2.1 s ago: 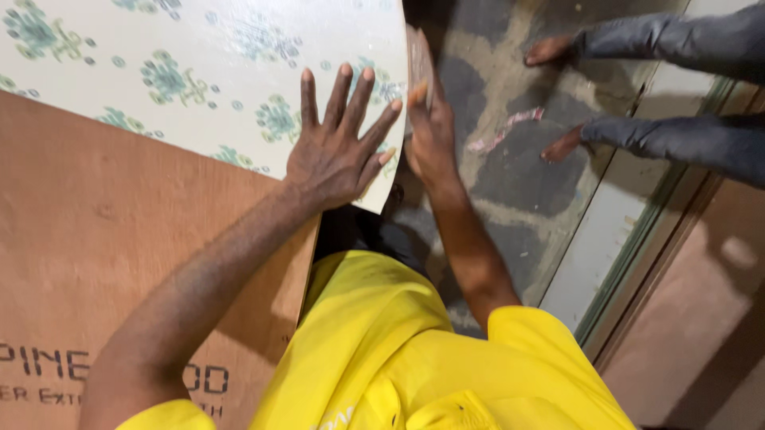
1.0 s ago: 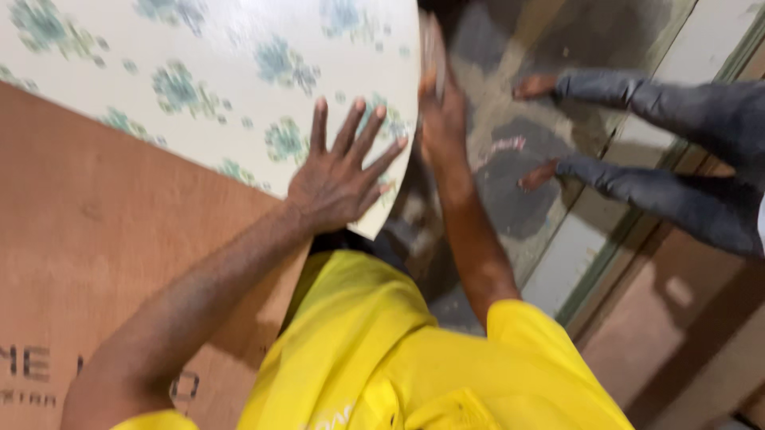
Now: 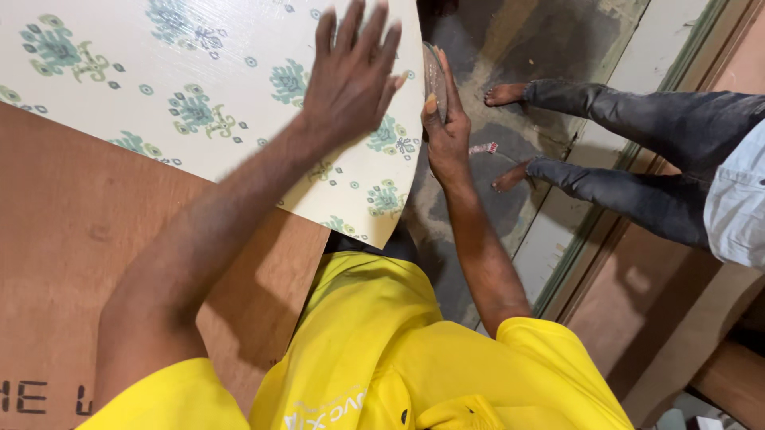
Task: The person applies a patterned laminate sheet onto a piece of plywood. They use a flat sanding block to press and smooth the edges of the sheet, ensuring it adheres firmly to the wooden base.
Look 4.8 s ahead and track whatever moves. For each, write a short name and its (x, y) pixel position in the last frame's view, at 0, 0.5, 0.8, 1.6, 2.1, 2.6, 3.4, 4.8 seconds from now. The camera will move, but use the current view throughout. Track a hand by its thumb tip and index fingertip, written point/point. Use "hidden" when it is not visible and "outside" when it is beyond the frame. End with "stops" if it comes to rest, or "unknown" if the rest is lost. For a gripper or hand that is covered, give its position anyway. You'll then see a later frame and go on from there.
curved floral laminate sheet: (239, 84) (239, 84) (239, 84) (239, 84) (239, 84) (239, 84) outside (492, 304)
flat green sanding block: (435, 81) (426, 102) (421, 103) (411, 139) (432, 127) (454, 212) (408, 196) (484, 381)
left hand: (400, 84)/(392, 37) (390, 77)/(384, 17) (392, 78)/(384, 17) (381, 66)/(365, 1) (403, 62)/outside (401, 59)/outside (155, 102)/(72, 90) (325, 158)/(314, 128)
right hand: (430, 105)/(441, 59) (420, 102)/(430, 56) (412, 107)/(424, 62) (394, 158)/(408, 116) (425, 136)/(435, 100) (458, 219)/(448, 190) (409, 207)/(404, 181) (482, 400)/(484, 366)

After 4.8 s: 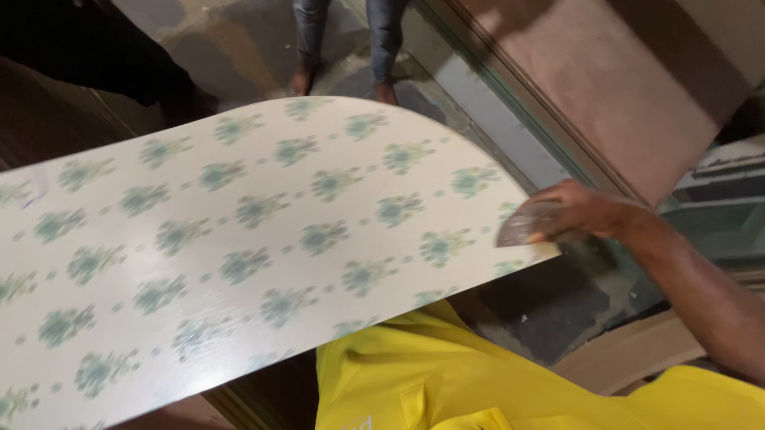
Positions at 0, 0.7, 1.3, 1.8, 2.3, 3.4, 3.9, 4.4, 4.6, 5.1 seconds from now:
curved floral laminate sheet: (221, 245) (513, 220) (609, 145) (604, 34) outside hidden (555, 186) stops
curved floral laminate sheet: hidden hidden hidden hidden hidden hidden hidden outside outside (269, 405)
flat green sanding block: (530, 223) hidden hidden hidden (625, 151) hidden (484, 223) (414, 266) (413, 267) (380, 294)
left hand: (145, 306)/(132, 303) (419, 214)/(410, 212) (526, 115)/(516, 109) (483, 21)/(479, 21) outside (320, 416)/(296, 424) unknown
right hand: (542, 237)/(522, 214) (700, 341)/(708, 323) (694, 260)/(704, 248) (699, 228)/(713, 219) (709, 183)/(727, 173) (471, 199)/(467, 180) (484, 238)/(480, 217) (418, 280)/(405, 257) (415, 280)/(403, 257) (392, 307)/(374, 289)

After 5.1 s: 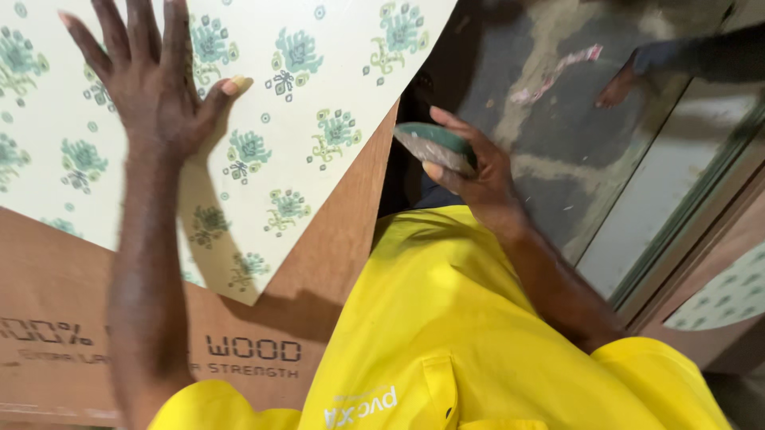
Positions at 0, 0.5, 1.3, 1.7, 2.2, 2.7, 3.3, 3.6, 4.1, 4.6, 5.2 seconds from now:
curved floral laminate sheet: (209, 102) (209, 65) (224, 69) (221, 49) (236, 29) (228, 39) (226, 67) stops
flat green sanding block: (435, 147) (431, 94) (438, 94) (427, 94) (438, 113) (427, 104) (516, 40) (460, 33) (465, 29) (457, 45) (448, 83)
left hand: (245, 82)/outside (266, 59)/outside (284, 129)/(203, 93) (363, 52)/(363, 24) outside outside outside outside (434, 26)/outside (431, 19)/outside (430, 24)/outside
right hand: (431, 174)/(434, 134) (415, 109)/(430, 71) (427, 112)/(434, 77) (418, 112)/(427, 73) (422, 129)/(428, 91) (416, 135)/(417, 87) (507, 53)/(523, 29) (434, 56)/(484, 13) (433, 58)/(483, 13) (438, 68)/(471, 31) (433, 61)/(444, 49)

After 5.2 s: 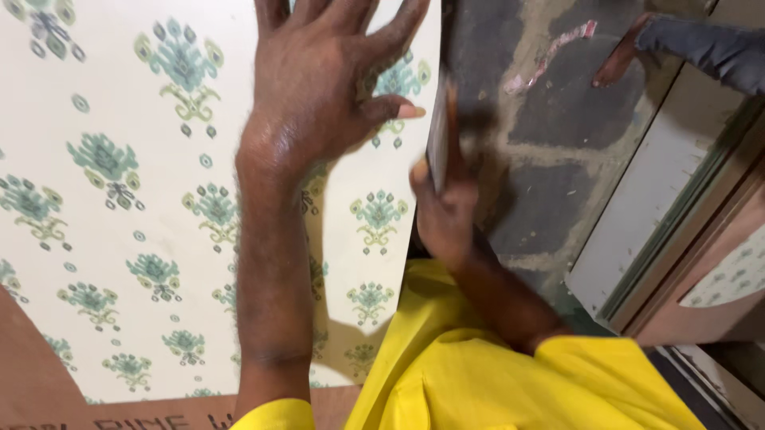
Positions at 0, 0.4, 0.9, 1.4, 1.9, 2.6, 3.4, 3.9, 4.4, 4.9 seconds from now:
flat green sanding block: (439, 134) (448, 89) (451, 79) (446, 113) (436, 151) (447, 95) (447, 105) (442, 159) (440, 144) (455, 77)
left hand: (411, 104)/outside (409, 99)/(400, 15) (421, 103)/outside (418, 101)/outside (414, 98)/outside (410, 100)/outside (416, 102)/outside (417, 106)/(431, 2) (416, 105)/outside (407, 107)/outside
right hand: (420, 116)/(432, 91) (424, 119)/(447, 78) (420, 142)/(437, 109) (418, 156)/(454, 86) (402, 153)/(445, 89) (419, 136)/(446, 90) (421, 143)/(433, 120) (423, 128)/(455, 67) (418, 132)/(440, 82) (425, 121)/(451, 70)

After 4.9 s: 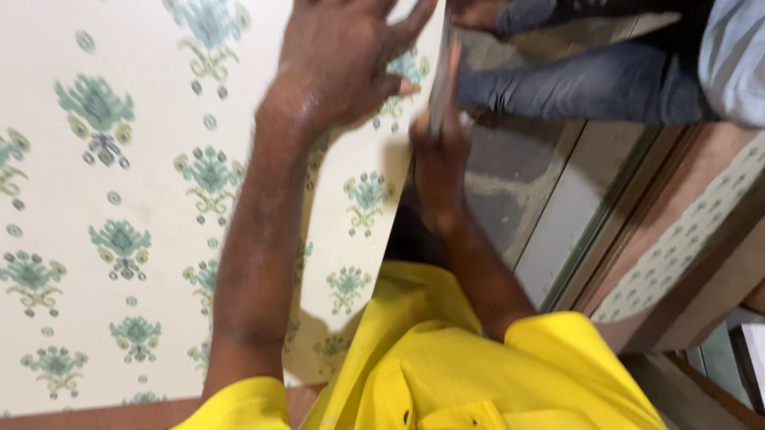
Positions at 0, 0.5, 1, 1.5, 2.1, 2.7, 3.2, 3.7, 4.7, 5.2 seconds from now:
flat green sanding block: (440, 86) (446, 71) (428, 140) (428, 120) (445, 210) (457, 220) (457, 214) (460, 210) (432, 104) (428, 89)
left hand: (410, 97)/(421, 6) (415, 108)/(431, 10) (410, 94)/outside (412, 87)/outside (420, 17)/outside (418, 76)/outside (410, 24)/outside (411, 69)/outside (411, 57)/(415, 21) (400, 57)/(412, 25)
right hand: (416, 119)/(434, 82) (423, 107)/(428, 78) (411, 108)/(427, 66) (403, 150)/(445, 94) (452, 228)/(460, 198) (460, 228)/(468, 197) (457, 222)/(467, 189) (457, 221)/(469, 184) (413, 131)/(442, 81) (404, 115)/(431, 77)

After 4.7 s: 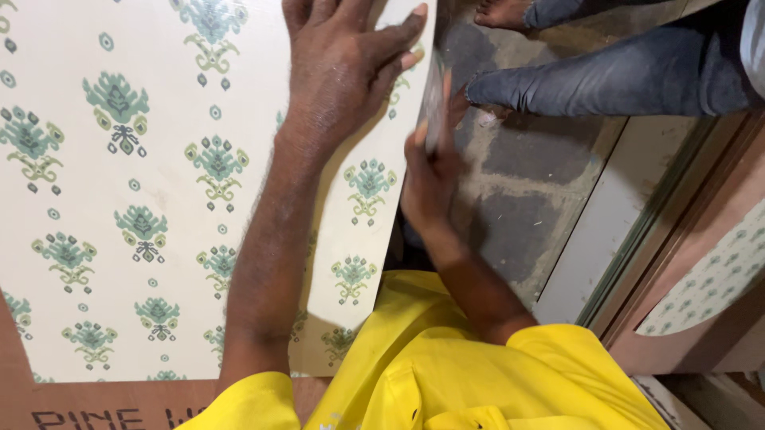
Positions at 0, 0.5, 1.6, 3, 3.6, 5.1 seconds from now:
flat green sanding block: (433, 105) (433, 91) (426, 91) (430, 93) (429, 73) (421, 124)
left hand: (410, 58)/(412, 23) (399, 59)/(410, 27) (400, 56)/(409, 22) (396, 49)/(402, 10) (383, 64)/(398, 25) (387, 56)/(401, 23)
right hand: (412, 133)/(444, 82) (408, 117)/(437, 78) (405, 111)/(439, 63) (406, 118)/(434, 72) (405, 124)/(422, 84) (406, 97)/(411, 73)

